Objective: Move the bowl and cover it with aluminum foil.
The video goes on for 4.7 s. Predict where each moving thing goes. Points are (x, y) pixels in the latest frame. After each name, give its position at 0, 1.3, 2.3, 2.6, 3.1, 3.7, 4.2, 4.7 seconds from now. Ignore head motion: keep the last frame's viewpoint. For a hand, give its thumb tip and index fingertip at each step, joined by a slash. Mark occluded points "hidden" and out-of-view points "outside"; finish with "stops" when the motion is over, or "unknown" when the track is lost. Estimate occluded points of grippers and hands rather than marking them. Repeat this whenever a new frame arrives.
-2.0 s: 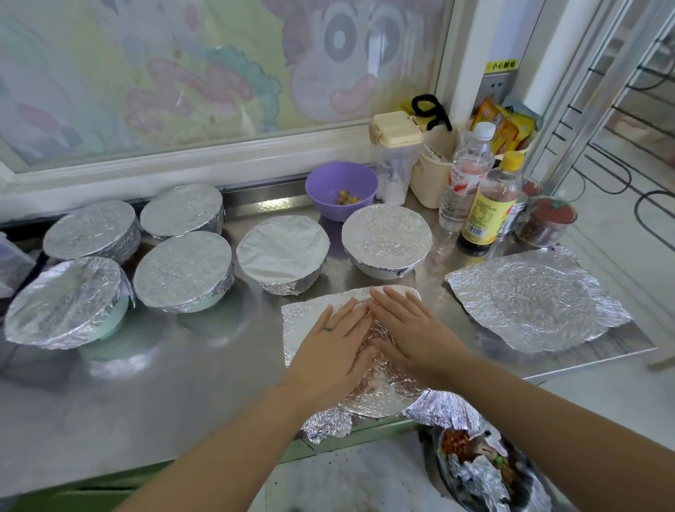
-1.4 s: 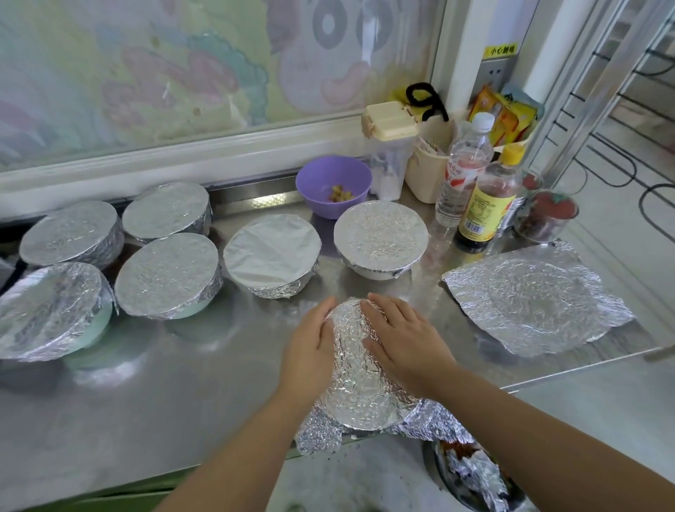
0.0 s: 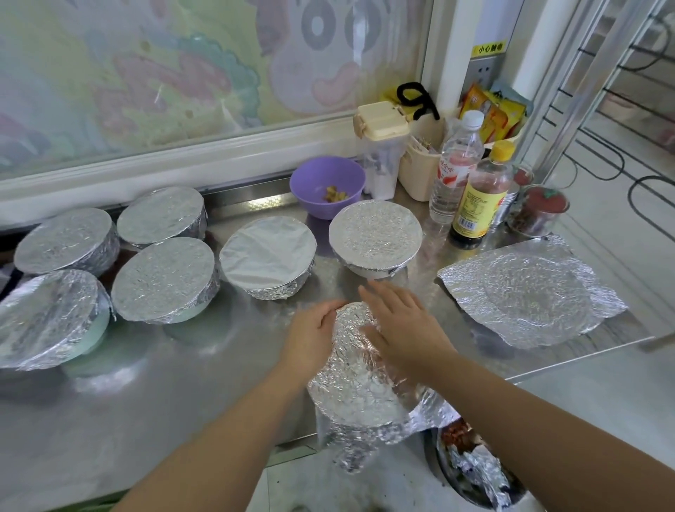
bowl covered with a crinkled aluminum foil sheet: (364, 367) (374, 362) (380, 364) (382, 366) (383, 362) (380, 365) (358, 346) (357, 347)
left hand: (332, 311)/(351, 300) (312, 354)/(311, 325) (329, 325)/(344, 312) (329, 325)/(344, 313) (322, 342)/(328, 323) (344, 314)/(357, 305) (306, 302)/(311, 286) (311, 325)/(314, 310)
right hand: (361, 325)/(362, 289) (356, 332)/(366, 298) (380, 297)/(384, 302) (357, 306)/(366, 322) (370, 282)/(364, 279) (423, 322)/(410, 308) (405, 301)/(396, 293) (403, 320)/(391, 311)

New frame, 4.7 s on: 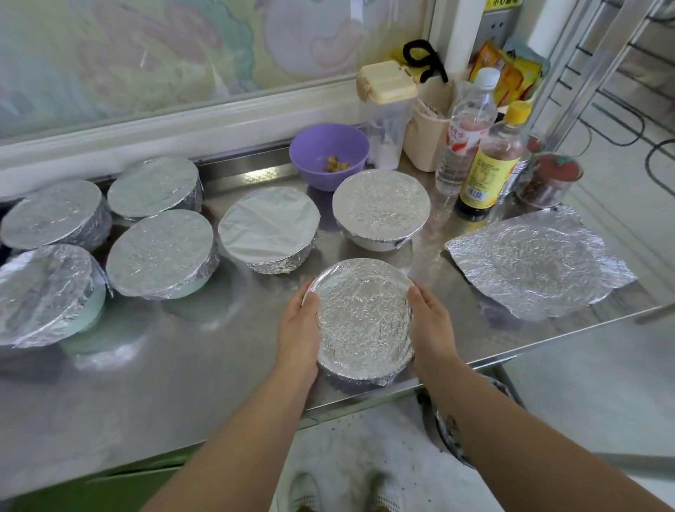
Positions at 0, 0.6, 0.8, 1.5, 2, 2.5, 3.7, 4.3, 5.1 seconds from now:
left hand: (316, 299)/(318, 284) (298, 300)/(298, 293) (303, 310)/(311, 299) (295, 336)/(302, 331) (316, 335)/(322, 328) (299, 339)/(306, 339) (312, 353)/(308, 333) (308, 349)/(307, 324) (296, 362)/(302, 340)
right hand: (411, 292)/(398, 283) (335, 341)/(354, 256) (337, 362)/(346, 261) (329, 361)/(321, 256) (337, 362)/(321, 266) (318, 356)/(325, 263) (310, 360)/(311, 266) (301, 354)/(319, 263) (284, 333)/(329, 256)

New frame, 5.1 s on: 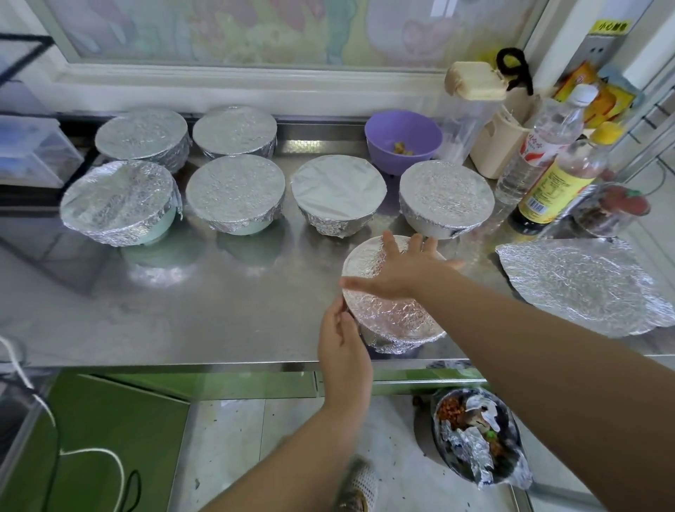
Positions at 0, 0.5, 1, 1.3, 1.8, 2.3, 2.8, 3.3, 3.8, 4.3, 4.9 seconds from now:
left hand: (342, 313)/(350, 297) (337, 292)/(364, 281) (322, 280)/(361, 273) (311, 248)/(340, 249) (342, 301)/(350, 286) (363, 320)/(345, 299) (356, 313)/(352, 316) (352, 318)/(355, 307) (360, 330)/(368, 308) (362, 327)/(355, 283) (346, 320)/(349, 305)
right hand: (338, 284)/(387, 229) (348, 307)/(367, 236) (344, 293)/(382, 234) (366, 276)/(410, 220) (355, 318)/(365, 236) (354, 317)/(365, 236) (354, 318)/(365, 237) (353, 317)/(365, 237) stops

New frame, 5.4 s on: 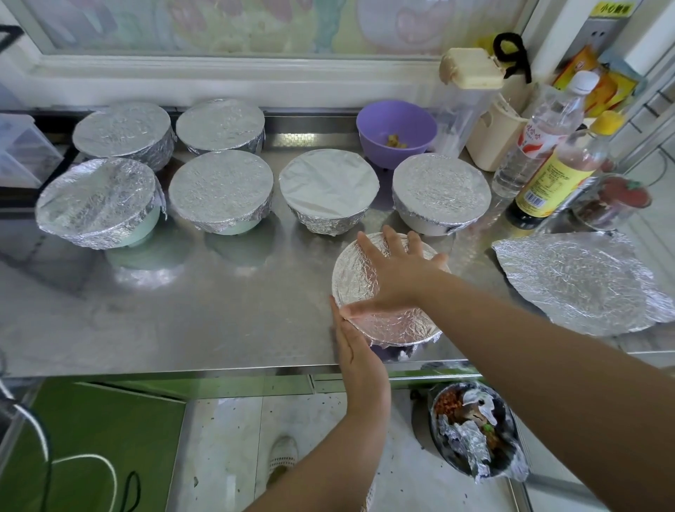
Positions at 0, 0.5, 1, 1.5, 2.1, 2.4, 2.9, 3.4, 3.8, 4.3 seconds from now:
bowl covered with a crinkled aluminum foil sheet: (390, 290) (386, 294) (393, 295) (393, 293) (406, 290) stops
left hand: (342, 320)/(332, 297) (320, 274)/(327, 267) (326, 266)/(339, 247) (328, 272)/(343, 264) (336, 296)/(340, 287) (365, 339)/(352, 317) (373, 354)/(355, 326) (361, 327)/(359, 322) (353, 313)/(349, 304) (346, 303)/(350, 291)
right hand: (341, 316)/(360, 235) (332, 292)/(378, 231) (351, 287)/(396, 237) (352, 327)/(359, 236) (346, 306)/(379, 230) stops

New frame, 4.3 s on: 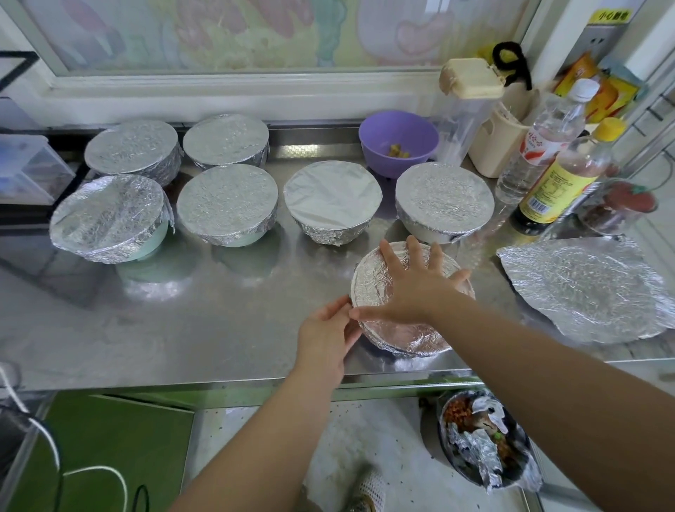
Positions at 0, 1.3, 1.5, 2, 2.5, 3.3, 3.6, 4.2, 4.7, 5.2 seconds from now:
left hand: (351, 314)/(355, 301) (366, 264)/(378, 273) (360, 268)/(371, 268) (367, 291)/(372, 268) (367, 272)/(373, 259) (387, 293)/(411, 281) (358, 285)/(383, 294) (362, 307)/(370, 300) (357, 276)/(375, 276) (362, 287)/(373, 275)
right hand: (350, 316)/(384, 241) (349, 303)/(394, 242) (379, 279)/(428, 233) (436, 284)/(452, 259) (433, 280)/(464, 264) (387, 296)/(407, 243) (403, 285)/(430, 241) (426, 267)/(434, 249) (446, 265)/(460, 251) (467, 269)/(447, 262)

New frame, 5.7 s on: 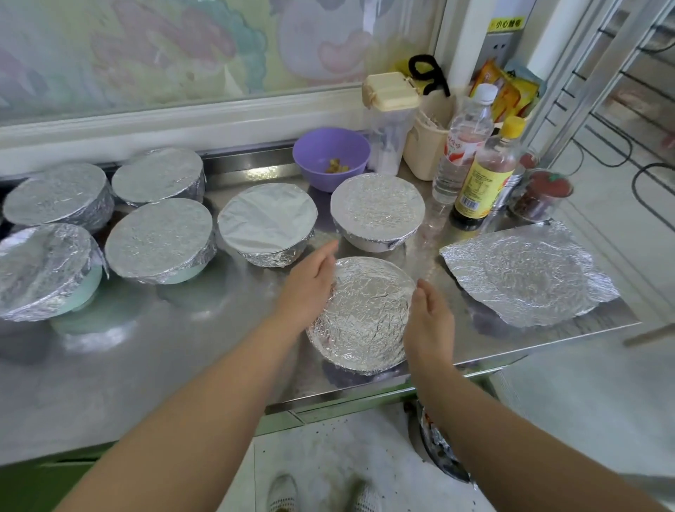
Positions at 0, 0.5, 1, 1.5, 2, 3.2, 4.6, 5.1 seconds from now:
bowl covered with a crinkled aluminum foil sheet: (362, 314) (364, 318) (361, 312) (358, 312) (357, 308) (356, 302) stops
left hand: (331, 258)/(339, 244) (329, 265)/(347, 257) (310, 260)/(317, 245) (387, 375)/(360, 301) (361, 373)/(351, 293) (345, 325)/(371, 310) (367, 356)/(368, 303) (366, 354)/(370, 308)
right hand: (422, 293)/(421, 279) (425, 306)/(418, 289) (421, 300)/(423, 287) (348, 280)/(363, 252) (355, 279)/(372, 253) (333, 325)/(356, 253) (401, 348)/(409, 363) (405, 355)/(403, 355)

